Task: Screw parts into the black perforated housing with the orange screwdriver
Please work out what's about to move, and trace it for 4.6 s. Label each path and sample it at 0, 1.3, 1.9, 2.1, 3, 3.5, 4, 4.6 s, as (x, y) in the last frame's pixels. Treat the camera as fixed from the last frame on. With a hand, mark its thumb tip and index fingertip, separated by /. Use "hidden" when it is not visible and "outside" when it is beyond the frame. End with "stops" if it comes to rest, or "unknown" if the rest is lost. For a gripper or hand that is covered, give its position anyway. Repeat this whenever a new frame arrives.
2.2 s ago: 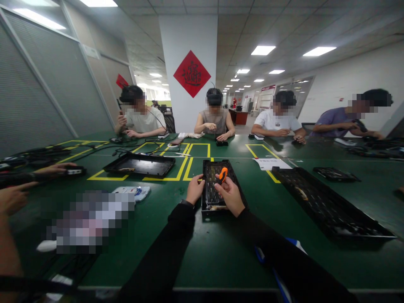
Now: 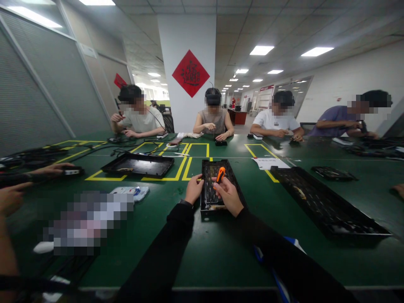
left hand: (203, 180)/(203, 175) (210, 202)/(211, 201) (211, 205)/(210, 205) (213, 205)/(209, 204) (207, 201)/(211, 205) (205, 201)/(211, 203) (205, 200)/(212, 201) (207, 201)/(212, 200)

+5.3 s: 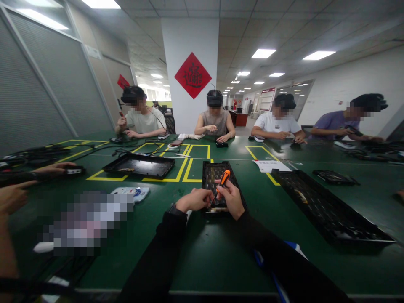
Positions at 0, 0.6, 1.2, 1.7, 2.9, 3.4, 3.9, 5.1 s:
left hand: (207, 204)/(211, 203) (209, 209)/(211, 206) (212, 204)/(212, 200) (204, 178)/(200, 185) stops

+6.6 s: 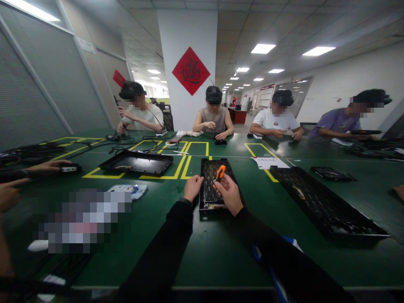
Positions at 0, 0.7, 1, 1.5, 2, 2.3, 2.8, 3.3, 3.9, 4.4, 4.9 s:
orange-handled screwdriver: (220, 176) (219, 176) (223, 176) (235, 175) (235, 174) (238, 174) (235, 175) (231, 177) (233, 175) (232, 177) (220, 180)
left hand: (202, 177)/(198, 185) (202, 177)/(198, 184) (203, 178)/(198, 184) (203, 179)/(201, 175) (206, 177)/(207, 173) (213, 184)/(213, 177) (210, 181)/(213, 180) (208, 180)/(212, 179) (212, 188)/(213, 186) stops
right hand: (217, 183)/(217, 175) (218, 182)/(219, 173) (222, 181)/(222, 174) (232, 174)/(231, 171) (231, 174)/(230, 171) (235, 172)/(234, 170) (232, 174)/(231, 172) (226, 177)/(226, 175) (229, 176)/(229, 175) (228, 177)/(227, 175) (217, 184)/(215, 182)

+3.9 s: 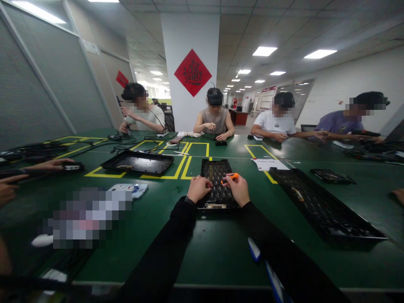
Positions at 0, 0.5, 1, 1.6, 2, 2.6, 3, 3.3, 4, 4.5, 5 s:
orange-handled screwdriver: (232, 177) (231, 178) (219, 181) (224, 179) (226, 179) (224, 180) (223, 179) (223, 181) (225, 179) stops
left hand: (211, 189)/(213, 187) (211, 187)/(213, 188) (211, 187)/(212, 188) (206, 178)/(210, 178) (201, 176)/(203, 178) (210, 189)/(212, 186) (210, 188)/(211, 188) (210, 188)/(211, 188) (212, 189)/(212, 188) (214, 189)/(212, 186) (216, 186)/(213, 185)
right hand: (228, 177)/(228, 176) (227, 178)/(227, 176) (217, 185)/(214, 183) (220, 182)/(217, 181) (221, 182)/(218, 181) (219, 183)/(217, 181) (219, 183)/(217, 182) (219, 184)/(216, 183) (219, 183)/(218, 181) stops

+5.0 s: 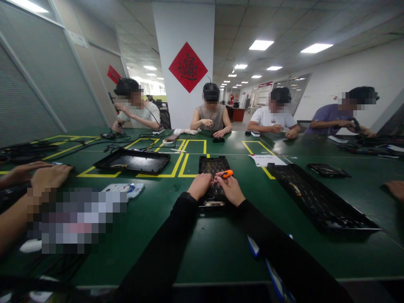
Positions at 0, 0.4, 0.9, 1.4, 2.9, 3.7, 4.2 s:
orange-handled screwdriver: (225, 175) (233, 171) (232, 171) (228, 173) (233, 167) (227, 169) (225, 169)
left hand: (214, 182)/(211, 182) (213, 181)/(215, 179) (212, 178)/(215, 178) (211, 178)/(215, 177) (198, 172)/(199, 180) stops
right hand: (219, 178)/(217, 175) (225, 173)/(223, 172) (225, 174)/(223, 172) (222, 176)/(219, 173) (229, 173)/(225, 174) (223, 176)/(221, 176) (221, 177)/(224, 174)

